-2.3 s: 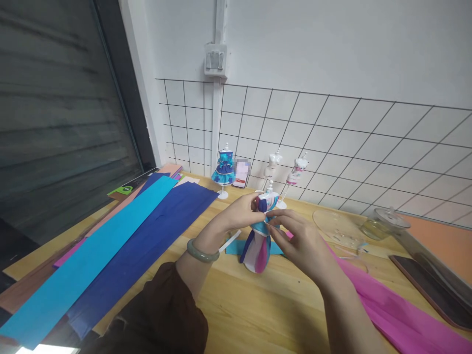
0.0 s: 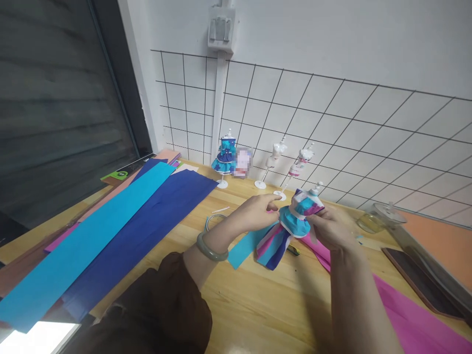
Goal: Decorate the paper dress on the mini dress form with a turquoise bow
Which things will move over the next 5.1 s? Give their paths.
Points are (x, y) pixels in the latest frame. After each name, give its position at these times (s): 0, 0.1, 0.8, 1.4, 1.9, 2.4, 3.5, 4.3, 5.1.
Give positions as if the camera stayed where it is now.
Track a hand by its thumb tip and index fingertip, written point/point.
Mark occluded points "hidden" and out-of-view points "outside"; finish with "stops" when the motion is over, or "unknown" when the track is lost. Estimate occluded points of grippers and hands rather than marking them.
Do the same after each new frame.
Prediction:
mini dress form with striped paper dress: (292, 224) (295, 225) (313, 233) (311, 233) (309, 234) (307, 238) (290, 229) (287, 224) (289, 225)
pale pink paper strip: (297, 212) (300, 213) (322, 225) (322, 224) (319, 225) (314, 229) (293, 214) (292, 209) (292, 207)
left hand: (282, 214)/(285, 197) (282, 214)/(283, 199) (304, 230)/(301, 216) (303, 226)/(301, 216) (303, 220)/(296, 213) (310, 229)/(305, 208) (299, 215)/(292, 212) (293, 209)/(288, 207) (288, 203)/(290, 212)
right hand: (300, 213)/(299, 215) (303, 214)/(302, 216) (317, 220)/(314, 217) (318, 220)/(310, 216) (315, 217)/(307, 215) (310, 221)/(301, 214) (298, 208)/(298, 202) (304, 207)/(289, 204) (298, 208)/(286, 203)

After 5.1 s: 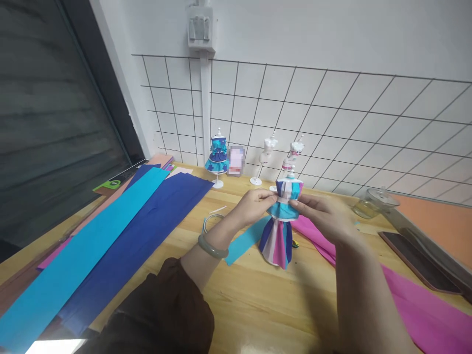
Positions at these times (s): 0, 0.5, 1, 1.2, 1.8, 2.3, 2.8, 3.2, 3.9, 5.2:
mini dress form with striped paper dress: (283, 218) (282, 219) (282, 219) (281, 217) (278, 212) (280, 217) (281, 217) (282, 218) (290, 223) (300, 225)
pale pink paper strip: (285, 201) (285, 202) (285, 202) (284, 200) (281, 193) (282, 199) (288, 197) (334, 195) (308, 210) (302, 210)
left hand: (280, 197)/(283, 205) (281, 201)/(288, 205) (284, 203)/(288, 204) (284, 202)/(288, 203) (284, 205)/(281, 184) (289, 209)/(279, 184) (290, 213)/(277, 179) (291, 214)/(278, 180) (297, 219)/(292, 187) (296, 213)/(293, 219)
right hand: (290, 201)/(278, 197) (289, 203)/(279, 198) (286, 202)/(278, 201) (284, 201)/(278, 203) (284, 194)/(278, 191) (289, 202)/(291, 209) (305, 202)/(308, 207) (338, 187)/(335, 191) (301, 219)/(301, 216) (307, 216)/(311, 232)

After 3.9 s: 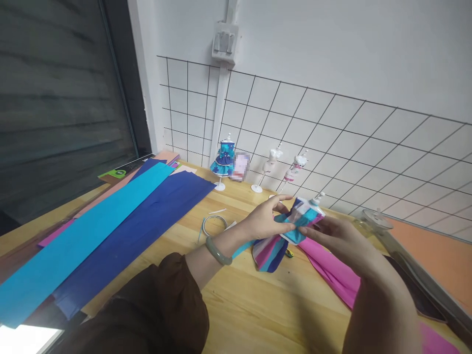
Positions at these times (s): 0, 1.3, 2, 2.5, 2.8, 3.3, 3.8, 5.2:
pale pink paper strip: (308, 220) (302, 220) (299, 218) (301, 220) (299, 223) (298, 221) (298, 223) outside
left hand: (297, 228)/(294, 197) (296, 222)/(292, 227) (294, 221)/(290, 227) (298, 225)/(291, 227) (297, 225)/(294, 228) (298, 224)/(295, 231) (291, 233)/(302, 227) (321, 304)/(300, 301)
right hand: (301, 228)/(300, 225) (307, 226)/(308, 242) (306, 227)/(311, 245) (310, 232)/(312, 250) (308, 232)/(309, 245) (307, 230)/(306, 240) (309, 231)/(300, 236) (343, 324)/(322, 316)

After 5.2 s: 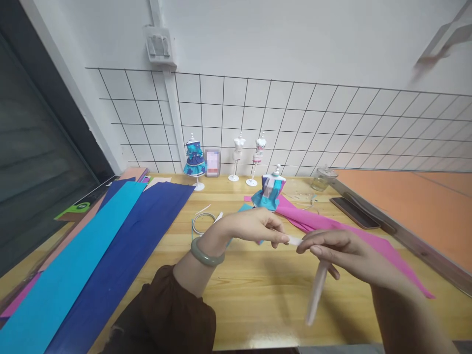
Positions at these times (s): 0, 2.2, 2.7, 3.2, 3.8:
pale pink paper strip: (319, 270) (266, 261) (264, 261) (264, 258) (262, 258)
left hand: (294, 244)/(282, 250) (254, 269)/(247, 268) (253, 268)/(248, 271) (248, 262)/(246, 261) (246, 263)/(245, 260)

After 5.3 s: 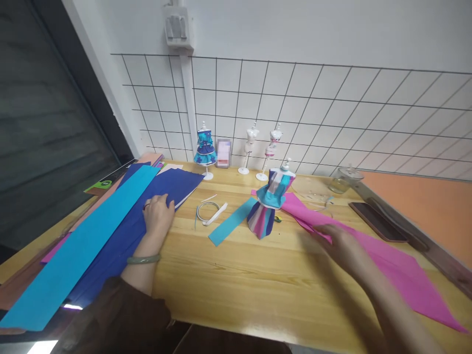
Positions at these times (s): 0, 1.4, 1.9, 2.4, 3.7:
pale pink paper strip: (177, 205) (168, 214) stops
magenta crepe paper sheet: (372, 256) hidden hidden (351, 231) (299, 292)
left hand: (171, 201)/(168, 195) (192, 208)/(195, 212) (193, 211)/(197, 214) (191, 209)/(195, 208) (224, 270)/(229, 253)

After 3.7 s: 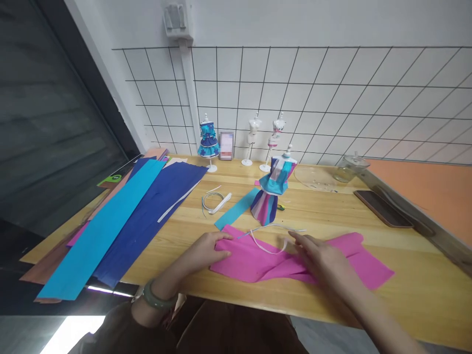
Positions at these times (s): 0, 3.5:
left hand: (229, 253)/(234, 239) (216, 237)/(220, 238)

